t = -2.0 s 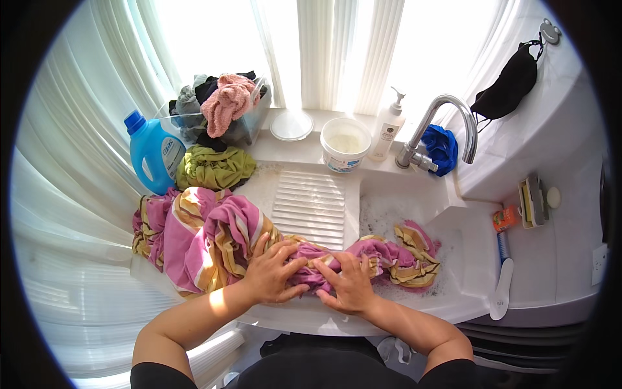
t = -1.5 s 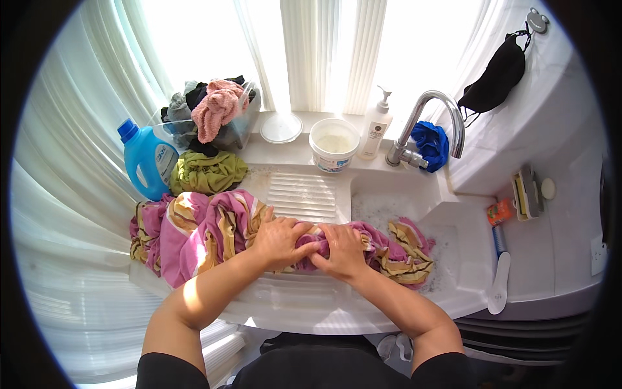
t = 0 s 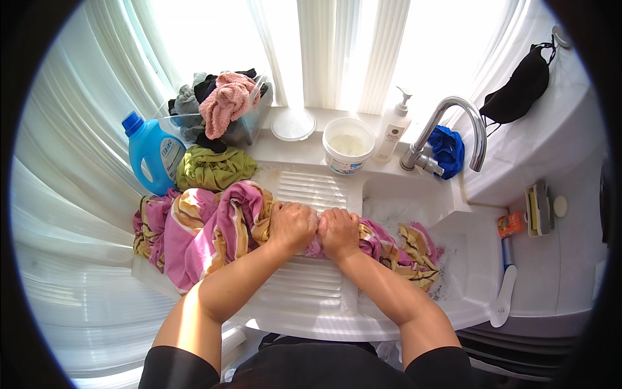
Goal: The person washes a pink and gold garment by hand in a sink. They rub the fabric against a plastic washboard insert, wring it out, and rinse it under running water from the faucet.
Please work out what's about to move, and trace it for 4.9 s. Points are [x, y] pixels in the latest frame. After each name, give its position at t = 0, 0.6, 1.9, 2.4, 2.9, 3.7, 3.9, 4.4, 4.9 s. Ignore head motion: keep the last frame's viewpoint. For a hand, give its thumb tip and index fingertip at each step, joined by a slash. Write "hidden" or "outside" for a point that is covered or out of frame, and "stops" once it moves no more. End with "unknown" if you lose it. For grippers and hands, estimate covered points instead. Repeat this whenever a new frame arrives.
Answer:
pink and gold striped garment: [270, 224] [273, 225] [273, 229] [301, 252] [311, 244] [306, 233] [307, 235] [302, 243] [264, 234]
left hand: [312, 217]/[306, 221] [315, 216]/[307, 218] [313, 225]/[306, 210] [308, 295]/[290, 247] [295, 233]/[274, 231] [373, 243]/[373, 217] [363, 246]/[362, 200] [270, 254]/[281, 228] [249, 269]/[237, 227]
right hand: [318, 222]/[323, 218] [324, 219]/[328, 218] [308, 246]/[331, 233] [430, 241]/[439, 241] [418, 217]/[423, 218] [365, 232]/[367, 220] [380, 217]/[397, 205] [406, 208]/[416, 210] [289, 241]/[299, 209]

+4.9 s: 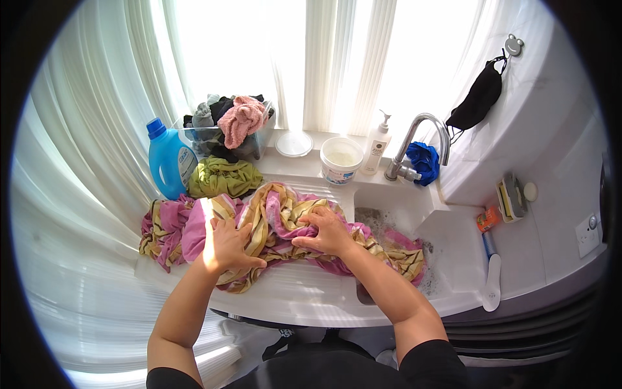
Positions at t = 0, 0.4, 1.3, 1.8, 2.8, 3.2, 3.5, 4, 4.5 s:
pink and gold striped garment: [272, 231] [270, 230] [272, 250] [274, 251] [276, 228] [277, 243] [274, 247] [275, 223] [279, 225]
left hand: [258, 264]/[247, 227] [300, 214]/[276, 189] [318, 256]/[302, 242] [309, 274]/[302, 259] [313, 205]/[305, 206] [309, 236]/[301, 227] [312, 246]/[301, 223] [303, 196]/[304, 196] [315, 192]/[307, 191]
right hand: [295, 237]/[303, 211] [304, 228]/[313, 206] [308, 272]/[310, 241] [312, 282]/[308, 256] [310, 226]/[315, 199] [305, 261]/[309, 232] [315, 269]/[314, 225] [302, 215]/[314, 211] [323, 201]/[331, 202]

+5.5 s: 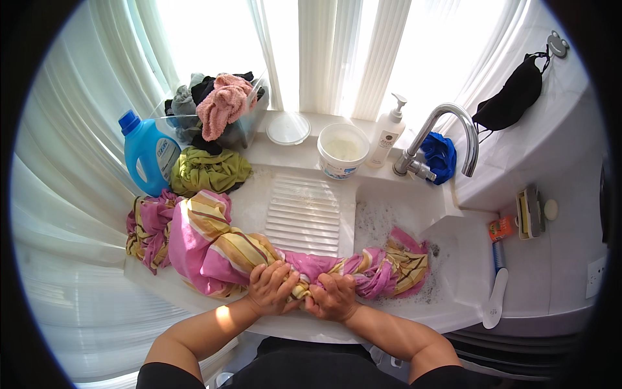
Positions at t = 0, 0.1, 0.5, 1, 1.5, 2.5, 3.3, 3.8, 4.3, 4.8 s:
pink and gold striped garment: [267, 263] [265, 245] [262, 253] [267, 226] [268, 222] [264, 260] [262, 236] [270, 221] [291, 249] [307, 232]
left hand: [302, 292]/[296, 269] [298, 246]/[294, 235] [308, 264]/[295, 238] [315, 208]/[302, 199] [314, 206]/[303, 205] [306, 307]/[288, 259] [309, 231]/[298, 225] [276, 229]/[249, 193] [301, 270]/[296, 222] [378, 237]/[381, 210]
right hand: [306, 298]/[314, 288] [308, 245]/[315, 244] [313, 283]/[316, 239] [313, 213]/[319, 201] [309, 228]/[317, 214] [294, 315]/[306, 275] [302, 252]/[312, 228] [339, 252]/[344, 202] [377, 264]/[382, 268] [385, 253]/[402, 232]

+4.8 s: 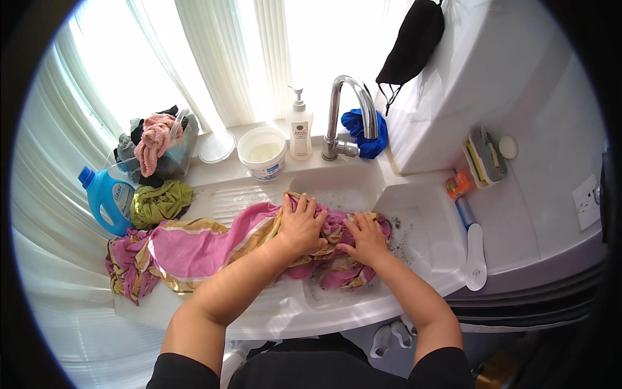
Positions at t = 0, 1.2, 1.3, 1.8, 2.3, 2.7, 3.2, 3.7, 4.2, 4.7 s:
pink and gold striped garment: [255, 239] [273, 241] [273, 238] [257, 246] [242, 254] [207, 232] [209, 248] [211, 265] [210, 262] [213, 258]
left hand: [322, 227]/[319, 200] [327, 190]/[309, 182] [328, 206]/[311, 176] [321, 244]/[317, 219] [269, 256]/[268, 220] [158, 250]/[157, 222] [219, 214]/[205, 192] [244, 253]/[233, 237] [251, 260]/[241, 260] [255, 251]/[234, 230]
right hand: [340, 241]/[353, 216] [374, 210]/[378, 204] [371, 214]/[377, 204] [322, 238]/[327, 219] [342, 206]/[343, 203] [293, 189]/[290, 179] [230, 229]/[234, 204] [250, 280]/[245, 246] [259, 281]/[252, 261] [254, 277]/[254, 230]

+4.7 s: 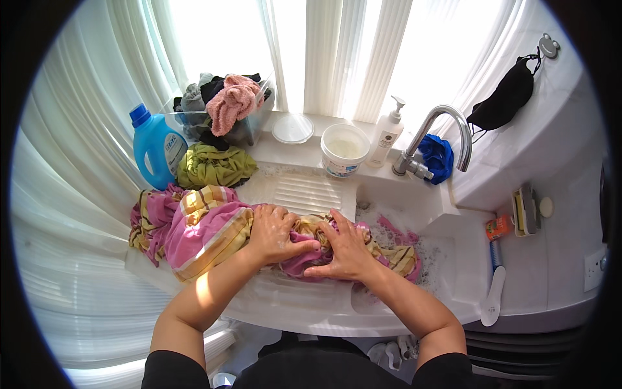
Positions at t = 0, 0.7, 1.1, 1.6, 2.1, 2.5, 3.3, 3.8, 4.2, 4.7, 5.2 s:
pink and gold striped garment: [266, 237] [264, 246] [263, 233] [268, 228] [269, 229] [265, 253] [269, 238] [269, 228] [265, 239] [294, 252] [297, 249]
left hand: [316, 242]/[294, 215] [310, 264]/[303, 248] [314, 236]/[297, 211] [312, 202]/[303, 201] [315, 203]/[297, 193] [311, 280]/[295, 255] [313, 257]/[310, 230] [321, 233]/[313, 221] [319, 256]/[318, 222] [362, 294]/[376, 252] [350, 280]/[362, 254]
right hand: [307, 267]/[317, 221] [313, 273]/[318, 249] [308, 248]/[320, 206] [306, 220]/[314, 201] [310, 212]/[329, 188] [309, 286]/[322, 257] [317, 267]/[322, 230] [315, 249]/[326, 221] [319, 266]/[332, 239] [393, 253]/[399, 229] [430, 232]/[444, 223]

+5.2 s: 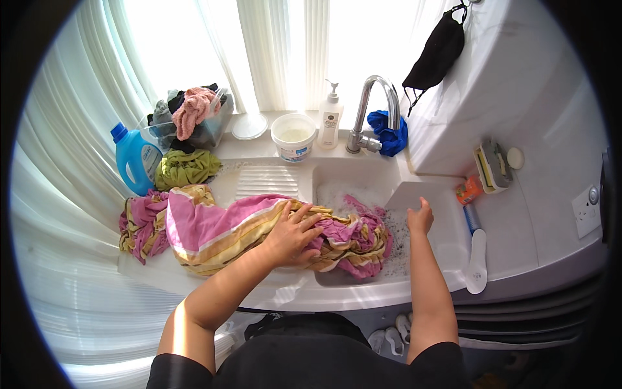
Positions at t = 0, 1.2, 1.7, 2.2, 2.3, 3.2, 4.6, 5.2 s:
pink and gold striped garment: [259, 230] [267, 225] [269, 226] [276, 238] [278, 234] [283, 221] [236, 209] [240, 207]
left hand: [313, 255]/[320, 229] [279, 205]/[268, 198] [283, 211]/[271, 192] [292, 205]/[279, 208] [313, 196]/[302, 192] [329, 222]/[328, 208] [260, 177]/[250, 169] [272, 186]/[261, 189]
right hand: [397, 206]/[411, 196] [341, 218]/[350, 198] [380, 206]/[390, 192] [350, 232]/[352, 229] [371, 213]/[372, 211] [355, 224]/[359, 221] [252, 205]/[270, 178] [275, 198]/[285, 192]

